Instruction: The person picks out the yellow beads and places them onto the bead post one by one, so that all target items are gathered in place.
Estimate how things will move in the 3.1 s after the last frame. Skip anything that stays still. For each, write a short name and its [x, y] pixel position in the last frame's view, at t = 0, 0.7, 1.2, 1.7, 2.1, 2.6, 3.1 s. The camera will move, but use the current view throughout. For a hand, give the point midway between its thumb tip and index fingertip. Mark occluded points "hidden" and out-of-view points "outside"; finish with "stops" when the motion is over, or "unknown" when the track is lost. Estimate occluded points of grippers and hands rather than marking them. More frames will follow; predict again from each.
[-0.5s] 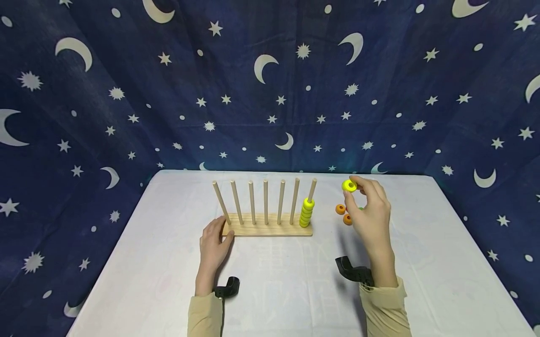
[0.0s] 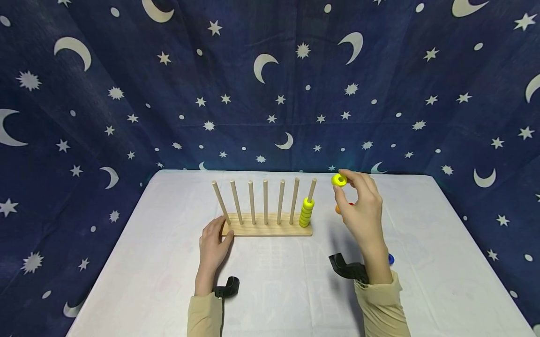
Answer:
yellow bead: [339, 180] [323, 177] [317, 177] [314, 178] [313, 180] [313, 184] [308, 198]
right hand: [341, 180] [323, 178] [318, 178] [315, 179] [314, 181] [313, 184] [315, 186]

